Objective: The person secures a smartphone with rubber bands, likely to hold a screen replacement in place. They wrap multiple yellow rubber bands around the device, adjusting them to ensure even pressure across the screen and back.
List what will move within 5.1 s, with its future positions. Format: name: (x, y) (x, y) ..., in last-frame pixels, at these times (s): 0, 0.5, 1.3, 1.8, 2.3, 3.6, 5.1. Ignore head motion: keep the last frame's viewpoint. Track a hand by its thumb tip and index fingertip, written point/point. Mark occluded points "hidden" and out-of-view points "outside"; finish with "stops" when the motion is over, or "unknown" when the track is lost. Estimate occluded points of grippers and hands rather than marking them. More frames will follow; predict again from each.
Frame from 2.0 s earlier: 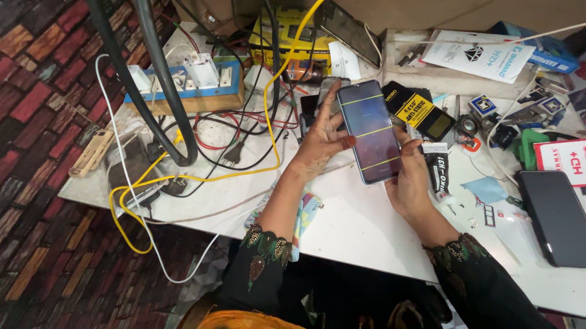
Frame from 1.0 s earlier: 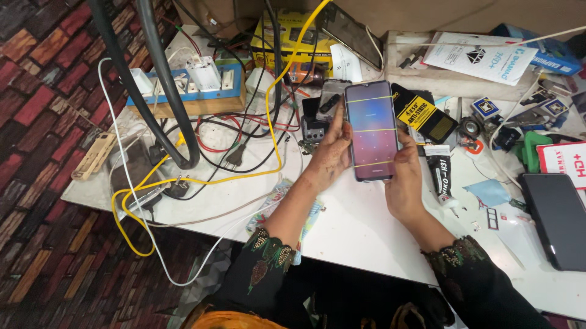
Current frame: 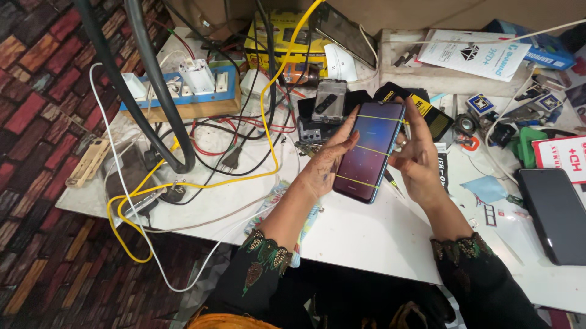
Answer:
blue smartphone wrapped in yellow rubber bands: (369, 152) (369, 152) (362, 134) (373, 141) (369, 143) (378, 138) (364, 141)
left hand: (357, 133)/(362, 107) (358, 131)/(362, 106) (352, 128)/(334, 102) (365, 143)/(342, 91) (362, 146)/(344, 92) (356, 138)/(354, 128) (374, 161)/(353, 108)
right hand: (396, 160)/(409, 99) (396, 159)/(407, 103) (405, 132)/(368, 124) (420, 136)/(385, 123) (418, 139)/(384, 123) (425, 140)/(395, 122) (393, 145)/(383, 125)

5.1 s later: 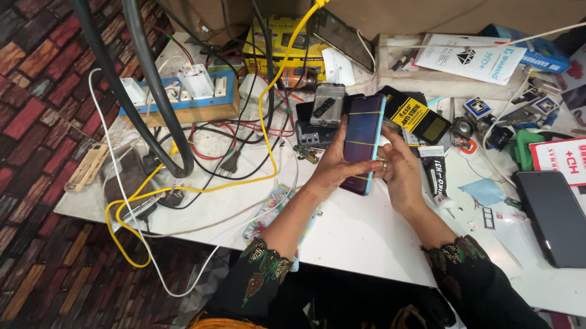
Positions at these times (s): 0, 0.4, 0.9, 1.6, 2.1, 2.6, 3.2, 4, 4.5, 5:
blue smartphone wrapped in yellow rubber bands: (363, 144) (355, 137) (354, 139) (354, 142) (374, 158) (399, 154) (383, 131) (366, 119) (360, 118) (361, 118)
left hand: (373, 164)/(351, 112) (354, 153)/(363, 120) (341, 150)/(363, 136) (331, 138)/(376, 135) (349, 147)/(395, 153) (376, 165)/(383, 152) (364, 149)/(369, 133) (355, 138)/(356, 122) stops
right hand: (392, 148)/(381, 129) (374, 158)/(377, 141) (364, 159)/(372, 143) (417, 133)/(410, 121) (399, 136)/(399, 131) (418, 131)/(423, 122) (415, 125)/(405, 123) (364, 163)/(359, 151) (373, 164)/(362, 143) (372, 158)/(363, 140)

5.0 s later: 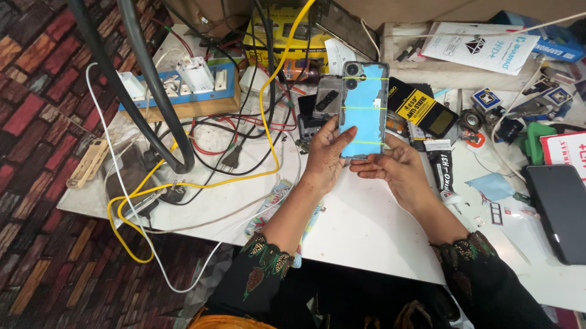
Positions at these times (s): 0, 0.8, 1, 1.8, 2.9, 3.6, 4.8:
blue smartphone wrapped in yellow rubber bands: (363, 111) (361, 114) (363, 111) (362, 109) (348, 119) (331, 132) (332, 132)
left hand: (354, 129)/(356, 113) (353, 128)/(353, 116) (355, 128)/(354, 115) (355, 129)/(353, 113) (303, 112)/(347, 106) (298, 122)/(337, 114) (301, 121)/(342, 117)
right hand: (375, 152)/(366, 134) (387, 156)/(367, 132) (378, 158)/(368, 131) (379, 150)/(369, 133) (376, 163)/(365, 134) (351, 172)/(357, 168) (354, 170)/(355, 168)

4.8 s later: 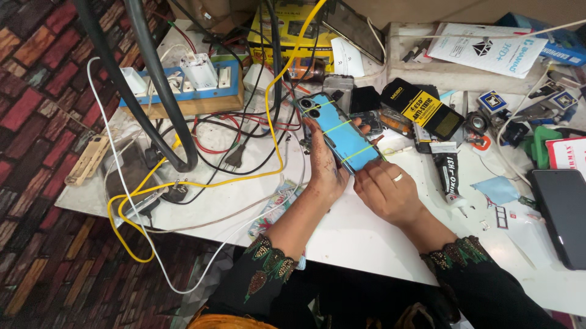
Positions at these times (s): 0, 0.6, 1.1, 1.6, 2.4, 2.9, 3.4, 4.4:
blue smartphone wrapped in yellow rubber bands: (339, 133) (342, 131) (388, 166) (399, 172) (398, 172) (401, 176) (403, 176) (391, 160)
left hand: (307, 122)/(348, 119) (308, 115)/(356, 111) (369, 137)/(414, 163) (373, 145)/(420, 171) (375, 145)/(420, 174) (391, 154)/(428, 178) (395, 156)/(428, 180) (358, 127)/(415, 149)
right hand: (360, 173)/(362, 171) (349, 194)/(352, 183) (435, 135)/(426, 117) (433, 141)/(430, 128) (441, 134)/(433, 128) (433, 141)/(429, 132) (437, 138)/(431, 135) (453, 118)/(440, 116)

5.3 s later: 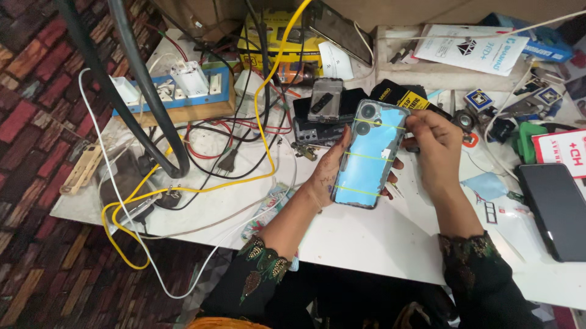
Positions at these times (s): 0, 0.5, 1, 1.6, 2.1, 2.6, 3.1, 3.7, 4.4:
blue smartphone wrapped in yellow rubber bands: (370, 154) (368, 153) (367, 151) (365, 149) (351, 142) (345, 140) (344, 139) (344, 140) (330, 134)
left hand: (344, 125)/(396, 141) (347, 125)/(393, 141) (343, 124)/(391, 137) (337, 122)/(384, 135) (321, 116)/(370, 119) (314, 117)/(360, 120) (315, 117)/(358, 119) (315, 118)/(360, 122) (299, 115)/(341, 109)
right hand: (415, 120)/(403, 118) (410, 121)/(400, 118) (404, 125)/(393, 117) (390, 147)/(387, 109) (405, 127)/(404, 119) (377, 147)/(368, 147) (373, 160)/(363, 150) (369, 170)/(360, 155) (364, 172)/(356, 167)

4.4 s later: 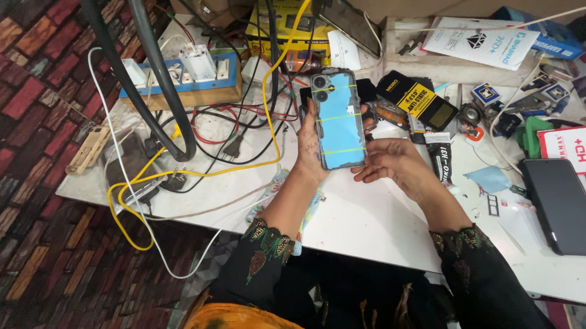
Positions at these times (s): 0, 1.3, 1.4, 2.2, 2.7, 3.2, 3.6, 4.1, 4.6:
blue smartphone wrapped in yellow rubber bands: (338, 121) (333, 121) (333, 121) (331, 121) (328, 122) (323, 117) (347, 103) (352, 120) (362, 127)
left hand: (308, 100)/(351, 96) (301, 105)/(340, 98) (301, 106)/(340, 98) (302, 109)/(335, 101) (296, 107)/(327, 99) (301, 109)/(334, 103) (311, 104)/(333, 95) (336, 108)/(346, 107) (357, 118)/(346, 90)
right hand: (370, 159)/(362, 155) (347, 164)/(350, 151) (343, 164)/(350, 151) (334, 163)/(350, 149) (368, 153)/(370, 129) (354, 153)/(350, 128) (372, 148)/(371, 119) (381, 134)/(382, 115) (390, 134)/(388, 120)

